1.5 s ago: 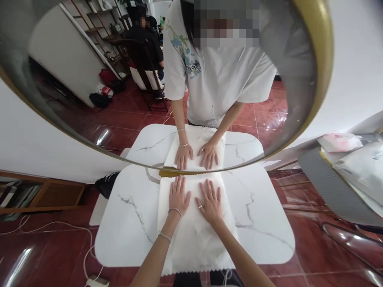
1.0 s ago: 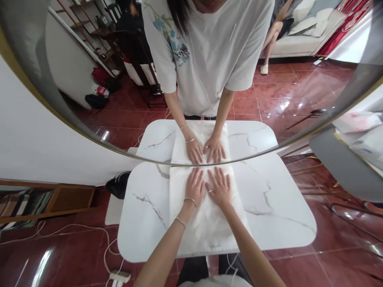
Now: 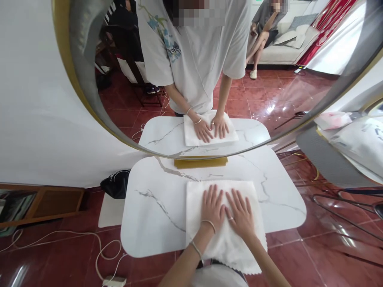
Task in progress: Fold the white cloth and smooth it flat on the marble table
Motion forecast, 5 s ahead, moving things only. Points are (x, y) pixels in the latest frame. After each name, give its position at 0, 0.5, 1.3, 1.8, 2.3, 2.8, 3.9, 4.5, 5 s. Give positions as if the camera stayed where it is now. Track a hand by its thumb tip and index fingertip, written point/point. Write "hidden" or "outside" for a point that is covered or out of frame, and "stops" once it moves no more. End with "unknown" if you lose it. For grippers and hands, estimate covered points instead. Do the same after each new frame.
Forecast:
white cloth with scalloped edges: (224, 222) (177, 218) (173, 203) (163, 183) (168, 227) (163, 199) (195, 213) (191, 221) (221, 207)
left hand: (220, 205)/(221, 190) (167, 205)/(169, 193) (166, 182)/(163, 170) (155, 167)/(154, 158) (158, 219)/(156, 204) (153, 186)/(150, 176) (192, 200)/(192, 187) (185, 215)/(184, 200) (192, 189)/(195, 186)
right hand: (225, 206)/(226, 193) (183, 208)/(180, 195) (176, 180)/(174, 169) (158, 165)/(159, 155) (166, 216)/(158, 203) (156, 183)/(154, 174) (196, 205)/(195, 192) (194, 223)/(186, 211) (219, 204)/(220, 193)

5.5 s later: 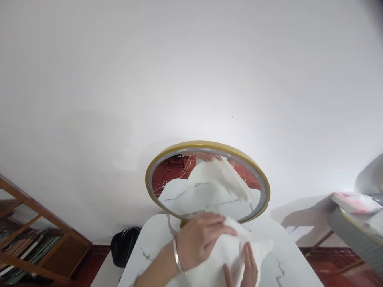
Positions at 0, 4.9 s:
white cloth with scalloped edges: (230, 251) (220, 166)
left hand: (219, 229)/(237, 235) (197, 149)/(184, 136)

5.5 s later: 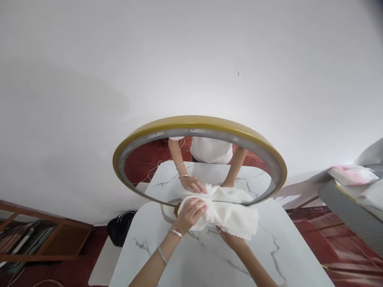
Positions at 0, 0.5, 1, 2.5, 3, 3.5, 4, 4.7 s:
white cloth with scalloped edges: (221, 216) (205, 253) outside outside outside outside (276, 274) (255, 240)
left hand: (199, 209)/(207, 207) (169, 264)/(169, 256) (159, 286)/(160, 266) outside outside outside/(259, 286) (239, 240)/(235, 222) (238, 208)/(229, 202)

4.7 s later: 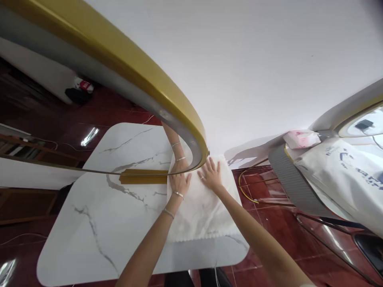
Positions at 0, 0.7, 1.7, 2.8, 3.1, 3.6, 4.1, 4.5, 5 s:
white cloth with scalloped edges: (199, 198) (202, 196) (208, 178) (199, 214) (200, 216) (155, 223) (140, 221) (146, 223) (110, 227)
left hand: (190, 173)/(184, 167) (202, 178)/(200, 167) (203, 186)/(198, 173) (190, 230)/(186, 214) (184, 194)/(178, 181) (142, 196)/(135, 183) (159, 198)/(162, 185) (167, 201)/(169, 187) (132, 204)/(133, 188)
right hand: (199, 172)/(200, 161) (206, 176)/(208, 164) (216, 172)/(220, 160) (206, 225)/(206, 209) (206, 225)/(206, 210) (160, 236)/(159, 217) (147, 234)/(149, 216) (146, 252)/(148, 228) (115, 241)/(114, 223)

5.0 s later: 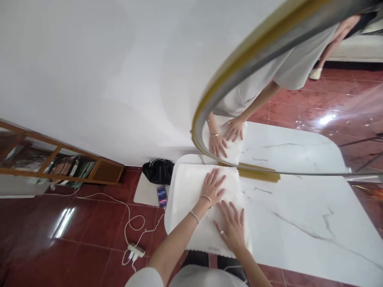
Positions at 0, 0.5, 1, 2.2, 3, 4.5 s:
white cloth with scalloped edges: (209, 206) (200, 188) (203, 194) (212, 224) (197, 208) (371, 139)
left hand: (222, 189)/(224, 175) (199, 171)/(196, 160) (202, 181)/(197, 166) (201, 224)/(197, 206) (185, 202)/(183, 189) unknown
right hand: (215, 219)/(218, 204) (204, 175)/(209, 163) (207, 176)/(210, 164) (211, 240)/(210, 224) (197, 214)/(194, 200) unknown

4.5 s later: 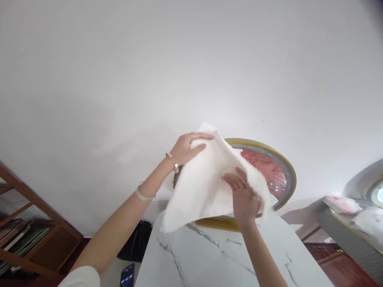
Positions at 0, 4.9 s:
white cloth with scalloped edges: (212, 177) (234, 207)
left hand: (204, 149)/(213, 144) (217, 207)/(211, 194)

